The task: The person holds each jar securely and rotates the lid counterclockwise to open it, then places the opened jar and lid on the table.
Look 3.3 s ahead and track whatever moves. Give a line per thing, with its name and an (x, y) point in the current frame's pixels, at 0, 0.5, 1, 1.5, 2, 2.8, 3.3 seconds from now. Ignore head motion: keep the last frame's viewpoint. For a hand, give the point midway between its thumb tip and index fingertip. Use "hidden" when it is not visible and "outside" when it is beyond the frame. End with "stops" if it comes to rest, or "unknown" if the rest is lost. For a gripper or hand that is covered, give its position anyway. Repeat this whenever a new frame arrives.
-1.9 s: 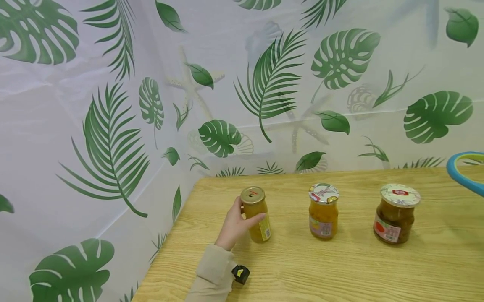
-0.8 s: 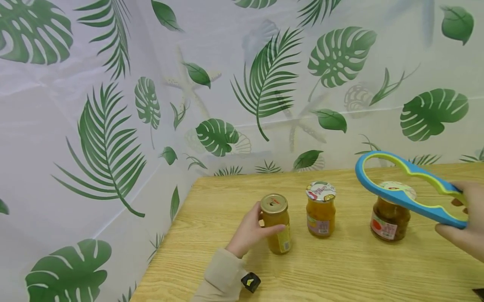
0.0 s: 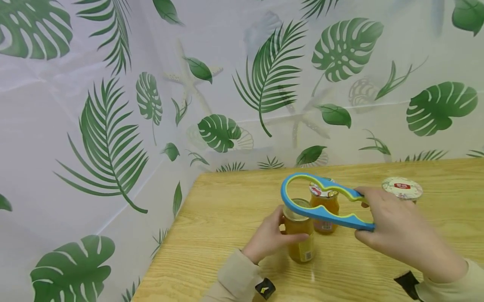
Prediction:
slim glass jar of yellow fruit: (300, 238) (313, 248) (313, 248) (314, 249) (315, 247) (315, 248) (315, 252)
small gold metal lid: (297, 206) (312, 217) (312, 217) (312, 217) (312, 217) (311, 216) (312, 220)
blue and green jar opener: (331, 202) (316, 215) (315, 216) (310, 215) (309, 215) (308, 216) (308, 219)
left hand: (306, 213) (318, 221) (319, 220) (320, 221) (322, 220) (323, 221) (325, 226)
right hand: (354, 206) (339, 215) (336, 216) (329, 213) (331, 211) (334, 213) (335, 218)

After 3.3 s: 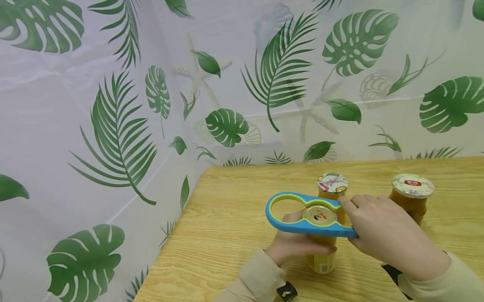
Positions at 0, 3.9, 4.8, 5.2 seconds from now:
slim glass jar of yellow fruit: (322, 248) (303, 241) (269, 209) (265, 202)
small gold metal lid: (319, 216) (326, 242) (319, 224) (311, 222)
blue and green jar opener: (315, 216) (322, 247) (317, 226) (309, 222)
left hand: (333, 222) (316, 235) (280, 199) (273, 194)
right hand: (343, 215) (339, 229) (336, 220) (329, 219)

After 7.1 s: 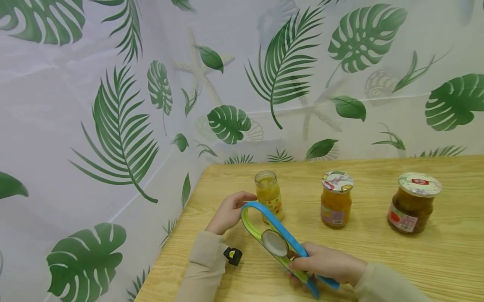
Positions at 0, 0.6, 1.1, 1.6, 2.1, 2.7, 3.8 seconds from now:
small gold metal lid: (275, 243) (275, 253) (276, 251) (277, 250) (273, 249) (273, 253) (277, 258)
blue and green jar opener: (282, 245) (284, 256) (285, 255) (284, 254) (280, 253) (279, 257) (279, 258)

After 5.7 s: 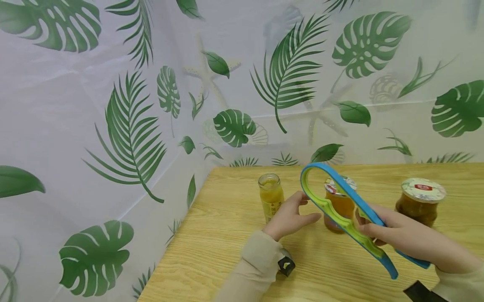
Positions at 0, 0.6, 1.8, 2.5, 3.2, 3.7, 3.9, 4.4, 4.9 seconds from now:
glass jar of orange fruit with purple label: (338, 210) (340, 210) (340, 228) (339, 232) (337, 234) (336, 236) stops
white lid with colorful print: (340, 185) (339, 186) (339, 203) (336, 203) (334, 206) stops
blue and green jar opener: (355, 216) (366, 200) (362, 193) (359, 206) (356, 210) (363, 215) stops
left hand: (319, 201) (342, 194) (342, 206) (345, 213) (342, 215) (340, 217) stops
right hand: (358, 220) (371, 209) (371, 201) (372, 209) (370, 214) (376, 219) stops

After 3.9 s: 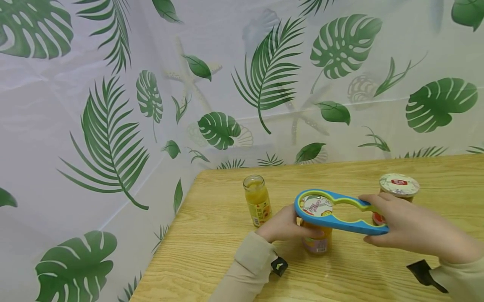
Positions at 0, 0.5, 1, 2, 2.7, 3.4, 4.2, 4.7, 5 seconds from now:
glass jar of orange fruit with purple label: (317, 233) (317, 235) (317, 235) (317, 235) (317, 238) (317, 240) (318, 252) (318, 269) (318, 268)
white lid with colorful print: (316, 205) (315, 206) (315, 207) (315, 206) (313, 208) (313, 210) (314, 221) (315, 235) (316, 235)
blue and green jar opener: (343, 211) (342, 213) (343, 213) (342, 214) (342, 216) (342, 217) (345, 224) (348, 236) (349, 235)
left hand: (322, 214) (322, 215) (321, 215) (324, 217) (323, 218) (323, 218) (323, 227) (321, 244) (321, 243)
right hand: (356, 214) (355, 217) (355, 217) (356, 219) (356, 221) (357, 223) (360, 224) (362, 231) (363, 231)

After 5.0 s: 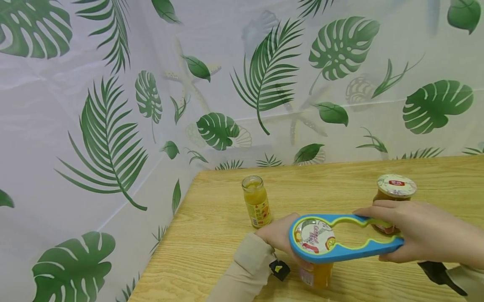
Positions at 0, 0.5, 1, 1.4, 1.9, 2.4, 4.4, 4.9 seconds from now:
glass jar of orange fruit with purple label: (316, 268) (316, 265) (315, 260) (308, 247) (305, 221) (307, 219) (314, 207) (314, 207)
white lid with colorful print: (315, 236) (316, 231) (317, 228) (319, 224) (321, 226) (331, 232) (310, 239) (308, 248)
blue and green jar opener: (347, 236) (348, 233) (349, 230) (353, 228) (355, 230) (363, 235) (346, 250) (344, 260)
left hand: (319, 244) (320, 238) (320, 237) (316, 224) (311, 216) (316, 213) (300, 197) (304, 198)
right hand: (361, 231) (363, 229) (364, 228) (367, 226) (369, 227) (378, 233) (359, 256) (358, 261)

